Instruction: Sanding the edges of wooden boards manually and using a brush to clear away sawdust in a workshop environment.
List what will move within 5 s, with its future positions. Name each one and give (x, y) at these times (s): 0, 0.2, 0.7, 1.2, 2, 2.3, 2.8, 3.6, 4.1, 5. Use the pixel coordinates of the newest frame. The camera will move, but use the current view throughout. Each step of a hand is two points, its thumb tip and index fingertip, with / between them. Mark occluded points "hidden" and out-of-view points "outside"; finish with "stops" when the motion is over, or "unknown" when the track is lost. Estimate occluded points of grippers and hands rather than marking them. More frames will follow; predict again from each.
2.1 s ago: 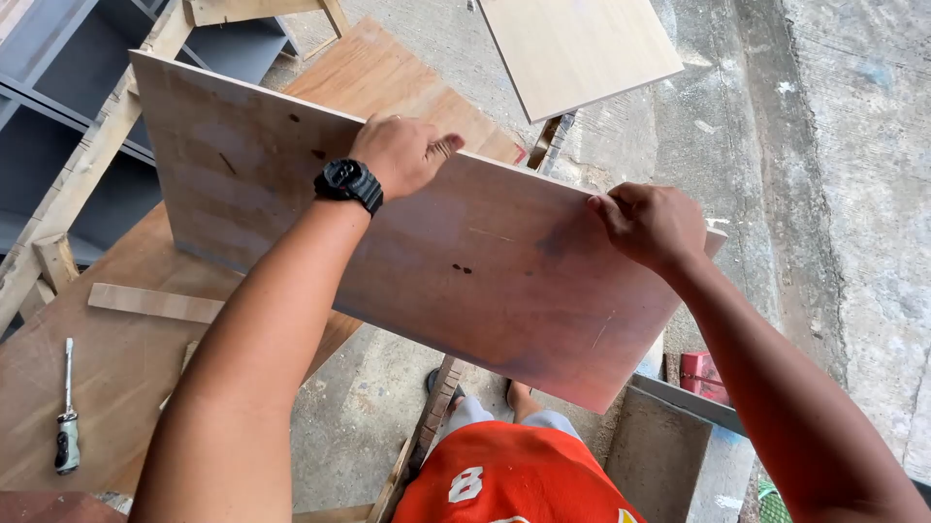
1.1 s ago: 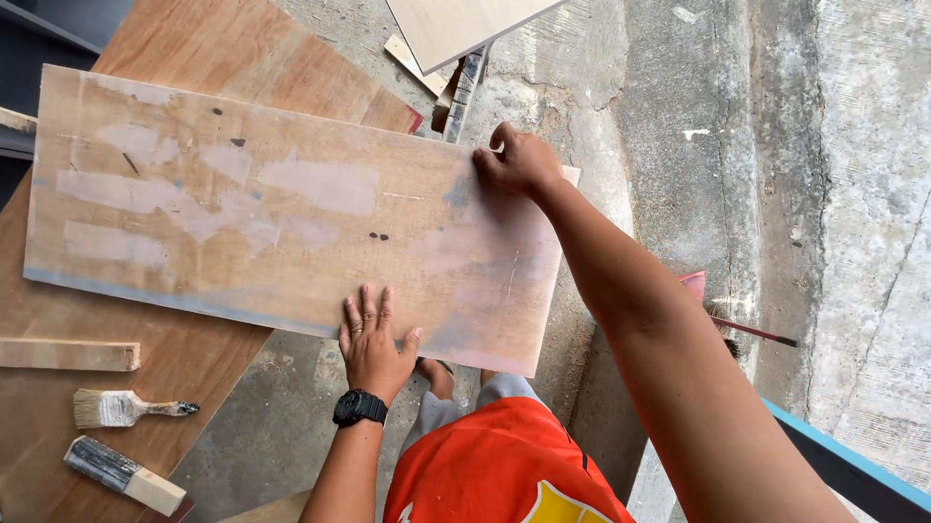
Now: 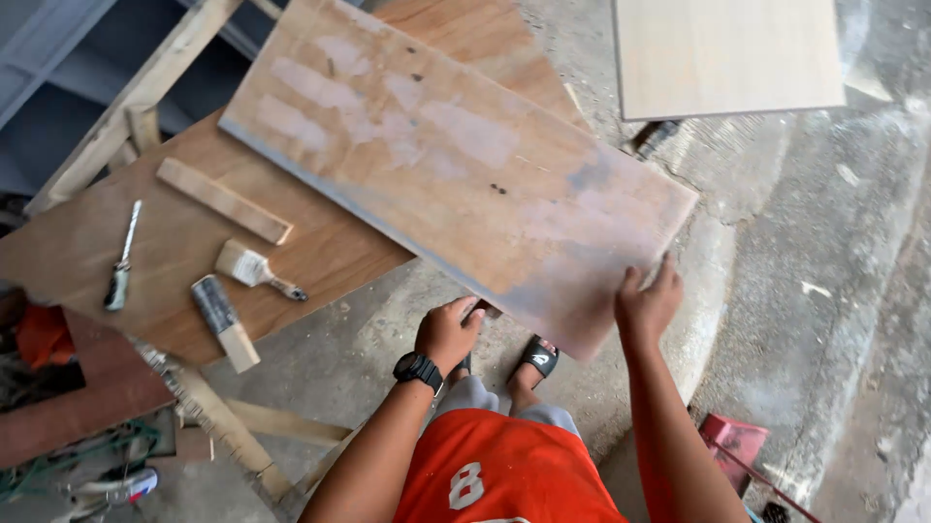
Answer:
wooden sanding block with dark sandpaper: (225, 323) (225, 323) (221, 310) (394, 322) (645, 387) (619, 382) (585, 372) (605, 338) (616, 322) (681, 238)
left hand: (479, 313)/(475, 299) (410, 312)/(411, 307) (246, 306)/(216, 318) (409, 328)/(394, 311) (611, 387)/(624, 377) (566, 299)/(572, 284) (535, 240)/(532, 198) (538, 235)/(534, 194) stops
right hand: (633, 270)/(671, 255) (578, 291)/(580, 277) (430, 323)/(424, 319) (414, 340)/(425, 302) (631, 380)/(652, 363) (619, 368)/(639, 353) (588, 360)/(606, 343) (604, 328)/(627, 313) (618, 315)/(643, 300) (674, 233)/(699, 220)

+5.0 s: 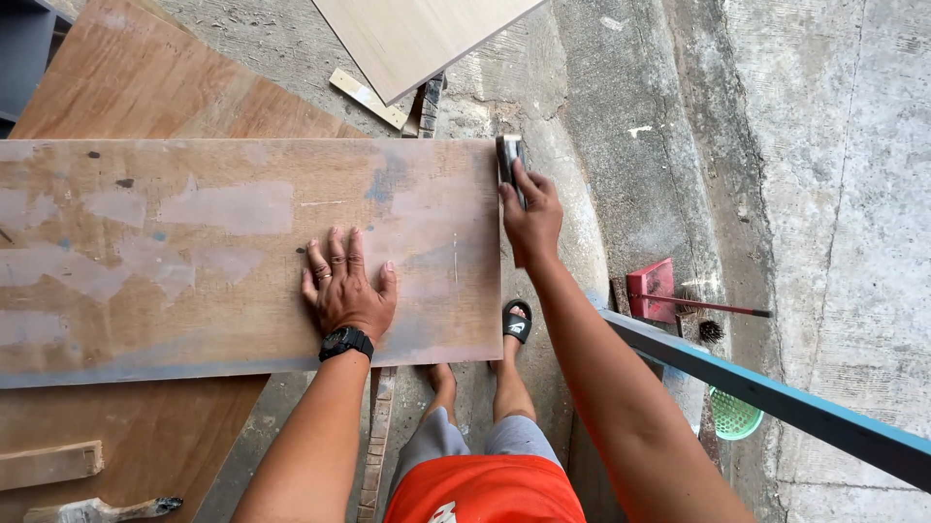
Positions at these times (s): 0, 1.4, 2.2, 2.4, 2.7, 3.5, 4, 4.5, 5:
wooden sanding block with dark sandpaper: (512, 192) (513, 373) (504, 313) (482, 222) (506, 365) (506, 280) (515, 306) (494, 187) (477, 124)
left hand: (387, 270)/(355, 231) (389, 291)/(378, 249) (392, 288)/(378, 248) (392, 288)/(379, 248) (390, 291)/(377, 248) stops
right hand: (504, 188)/(517, 162) (505, 388)/(504, 366) (503, 328)/(493, 306) (479, 241)/(474, 214) (505, 383)/(496, 362) (503, 294)/(494, 273) (514, 324)/(505, 301) (496, 207)/(485, 182) (475, 144)/(467, 121)

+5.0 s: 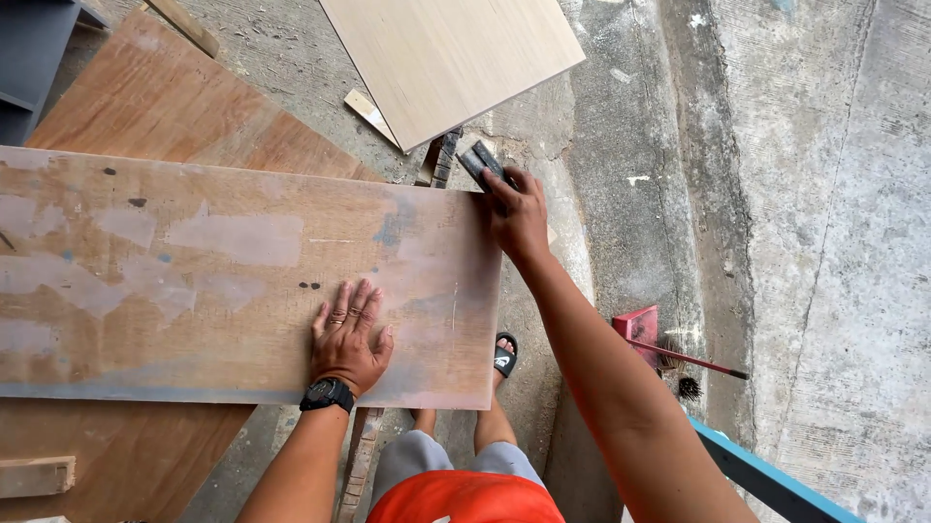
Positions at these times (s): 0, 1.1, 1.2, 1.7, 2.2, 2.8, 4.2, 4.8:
wooden sanding block with dark sandpaper: (493, 177) (497, 325) (491, 251) (526, 324) (559, 383) (504, 391) (491, 289) (486, 344)
left hand: (387, 331)/(379, 291) (385, 329)/(377, 287) (383, 327)/(376, 286) (388, 322)/(381, 280) (450, 363)/(459, 348) (427, 359)/(422, 312) (429, 364)/(423, 319) (429, 355)/(426, 311)
right hand: (489, 195)/(485, 173) (496, 344)/(486, 320) (482, 274)/(480, 245) (518, 338)/(523, 314) (546, 393)/(561, 369) (496, 403)/(503, 386) (479, 305)/(479, 286) (478, 365)/(474, 340)

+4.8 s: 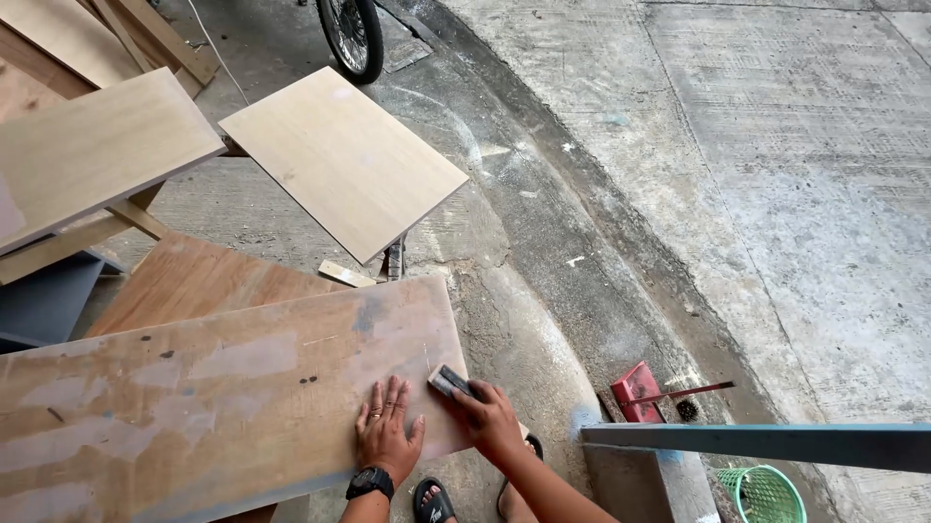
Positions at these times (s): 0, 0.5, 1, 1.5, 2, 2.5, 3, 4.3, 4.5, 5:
wooden sanding block with dark sandpaper: (464, 392) (496, 451) (455, 440) (429, 456) (406, 443) (469, 436) (477, 426) (453, 437) (364, 477) (449, 445)
left hand: (420, 419)/(407, 380) (363, 483)/(346, 444) (314, 484)/(268, 486) (315, 496)/(270, 483) (322, 503)/(273, 484) (324, 522)/(273, 485) outside/(271, 486) outside/(271, 488) outside/(272, 489) outside/(267, 485)
right hand: (465, 415)/(452, 391) (502, 467)/(484, 451) (466, 457)/(447, 444) (437, 471)/(416, 461) (412, 455)/(401, 443) (478, 450)/(461, 435) (485, 439)/(468, 424) (465, 450)/(444, 437) (366, 490)/(344, 479) (456, 458)/(435, 445)

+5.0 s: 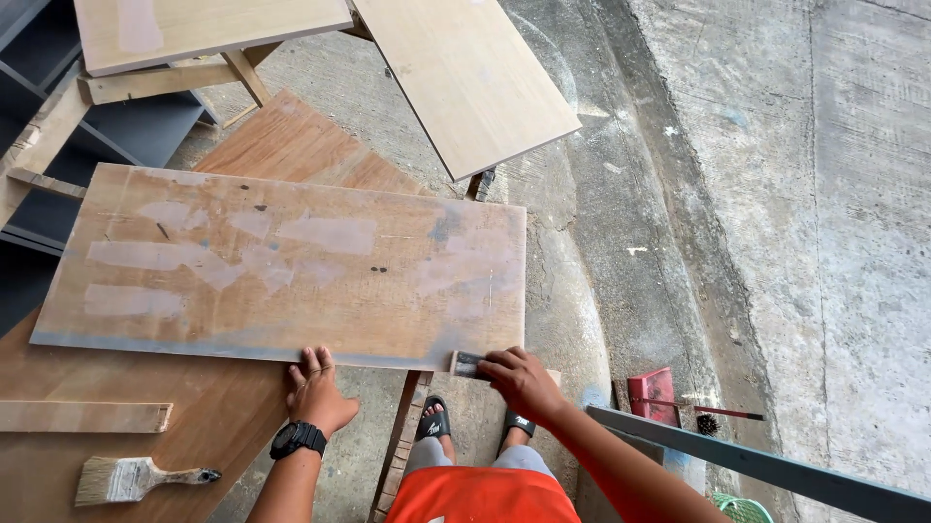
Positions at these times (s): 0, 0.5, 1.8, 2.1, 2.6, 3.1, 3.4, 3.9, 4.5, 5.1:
wooden sanding block with dark sandpaper: (490, 369) (484, 367) (443, 361) (446, 369) (504, 356) (422, 365) (503, 363) (486, 371) (430, 367) (397, 364)
left hand: (355, 399)/(321, 347) (336, 400)/(327, 346) (353, 401)/(335, 351) (344, 403)/(336, 351) (356, 399)/(334, 355) (345, 405)/(335, 356) (346, 404)/(336, 358) (346, 403)/(336, 358) (342, 405)/(337, 357) (333, 402)/(335, 355)
right hand: (492, 382)/(478, 364) (488, 383)/(472, 364) (454, 374)/(436, 357) (451, 380)/(436, 364) (511, 369)/(496, 353) (427, 378)/(414, 363) (511, 377)/(496, 360) (494, 384)/(478, 367) (428, 381)/(415, 372) (394, 371)/(374, 364)

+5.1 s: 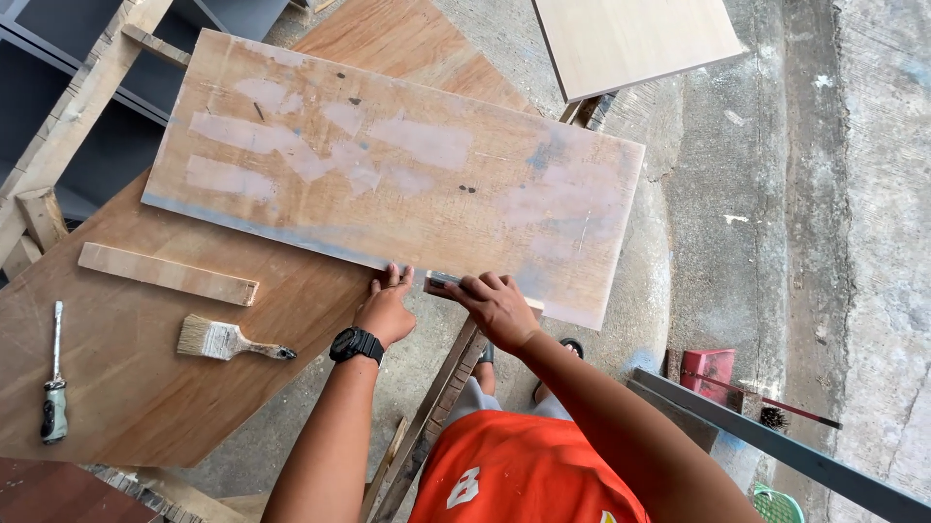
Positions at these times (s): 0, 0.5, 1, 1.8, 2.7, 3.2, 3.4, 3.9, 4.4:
wooden sanding block with dark sandpaper: (471, 292) (546, 317) (576, 308) (617, 238) (618, 169) (619, 185) (619, 283) (619, 189) (622, 167)
left hand: (402, 316)/(407, 270) (398, 318)/(408, 273) (419, 294)/(406, 267) (570, 254)/(501, 189) stops
right hand: (467, 299)/(449, 287) (540, 324)/(521, 311) (577, 326)/(570, 298) (616, 235)/(630, 212) (624, 155)/(628, 139) (624, 172)/(627, 154) (619, 280)/(625, 256) (621, 186)/(629, 164) (620, 160)/(632, 139)

